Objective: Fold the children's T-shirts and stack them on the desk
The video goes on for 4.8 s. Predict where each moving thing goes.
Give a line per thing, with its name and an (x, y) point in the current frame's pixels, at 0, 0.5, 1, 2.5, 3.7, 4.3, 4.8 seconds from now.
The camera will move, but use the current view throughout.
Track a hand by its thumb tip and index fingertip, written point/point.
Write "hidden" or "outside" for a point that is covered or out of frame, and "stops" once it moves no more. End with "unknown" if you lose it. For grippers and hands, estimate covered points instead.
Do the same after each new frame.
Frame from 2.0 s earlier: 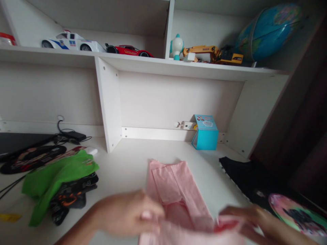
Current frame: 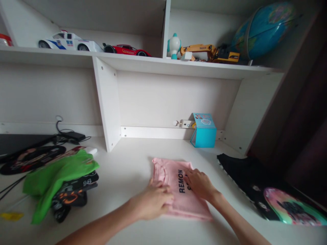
pink T-shirt with lettering: (179, 189) (170, 185) (169, 186) (177, 193) hidden (262, 184) (262, 184)
dark gray printed T-shirt: (69, 199) (69, 199) (69, 199) (69, 199) (69, 199) (69, 199) (81, 198)
left hand: (171, 207)/(173, 207) (150, 163)/(149, 164) (147, 156)/(147, 156) (151, 185)/(156, 177) (196, 233)/(203, 229) (141, 203)/(146, 208) (78, 194)/(82, 185)
right hand: (186, 176)/(184, 174) (196, 191)/(199, 195) (196, 191)/(197, 190) (198, 182)/(196, 185) unknown

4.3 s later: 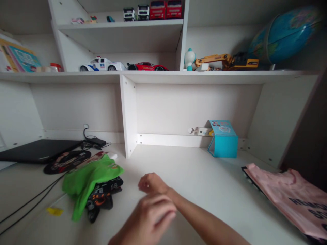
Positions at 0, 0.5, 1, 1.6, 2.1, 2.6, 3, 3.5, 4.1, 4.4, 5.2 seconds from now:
dark gray printed T-shirt: (100, 201) (109, 199) (186, 180) (219, 215) (227, 222) (237, 212) (219, 136) (197, 200) (194, 196) (191, 192) (186, 193)
left hand: (171, 209)/(175, 216) (112, 194)/(113, 186) (113, 193)/(111, 193) (227, 210)/(233, 193) (217, 196)/(245, 196) (180, 170)/(172, 167) (154, 136)/(152, 132) (186, 179)/(188, 177) (160, 154)/(158, 154) (176, 166)/(173, 156) (175, 164)/(169, 160)
right hand: (143, 189)/(139, 192) (115, 197)/(115, 195) (174, 137)/(175, 136) (229, 194)/(226, 191) (255, 234)/(251, 227) unknown

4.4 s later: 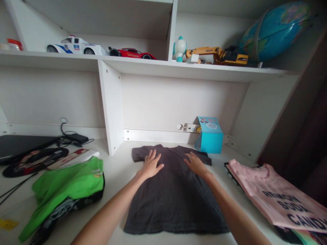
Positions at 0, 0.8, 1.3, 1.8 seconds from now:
right hand: (186, 162)/(187, 155) (178, 163)/(180, 157) (178, 162)/(184, 155) (178, 161)/(184, 155)

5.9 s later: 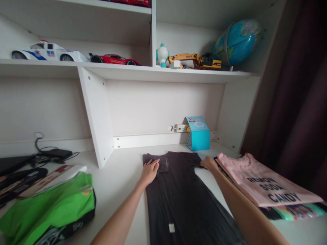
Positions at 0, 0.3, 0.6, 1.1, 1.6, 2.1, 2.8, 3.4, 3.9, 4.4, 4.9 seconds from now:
dark gray printed T-shirt: (181, 201) (182, 202) (177, 203) (180, 210) (175, 206) (172, 200) (168, 187) (172, 202) (173, 203) (186, 221) (174, 194)
left hand: (158, 164)/(160, 160) (158, 163)/(159, 159) (156, 162)/(156, 155) (158, 162)/(160, 161) (157, 160)/(158, 159) (160, 163)/(159, 160) (163, 163)/(154, 156) (163, 163)/(154, 156) outside/(180, 229) (161, 228)/(165, 223) (155, 169)/(155, 167)

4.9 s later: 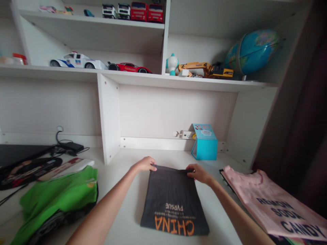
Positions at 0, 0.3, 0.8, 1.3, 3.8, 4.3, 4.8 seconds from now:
dark gray printed T-shirt: (173, 201) (173, 201) (181, 173) (177, 203) (165, 196) (168, 200) (174, 212)
left hand: (156, 172)/(156, 171) (157, 175)/(157, 174) (152, 167)/(156, 164) (188, 219)/(174, 189) unknown
right hand: (189, 176)/(186, 173) (189, 178)/(188, 178) (208, 198)/(196, 187) (193, 194)/(187, 183) (175, 192)/(179, 179) (175, 192)/(179, 180) (180, 196)/(183, 183)

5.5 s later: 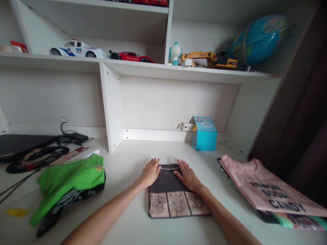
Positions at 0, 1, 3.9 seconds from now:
dark gray printed T-shirt: (174, 192) (174, 191) (266, 190)
left hand: (161, 167)/(160, 161) (156, 203)/(156, 190) (122, 148)/(119, 150)
right hand: (176, 172)/(179, 161) (197, 192)/(198, 193) (175, 179)/(170, 175)

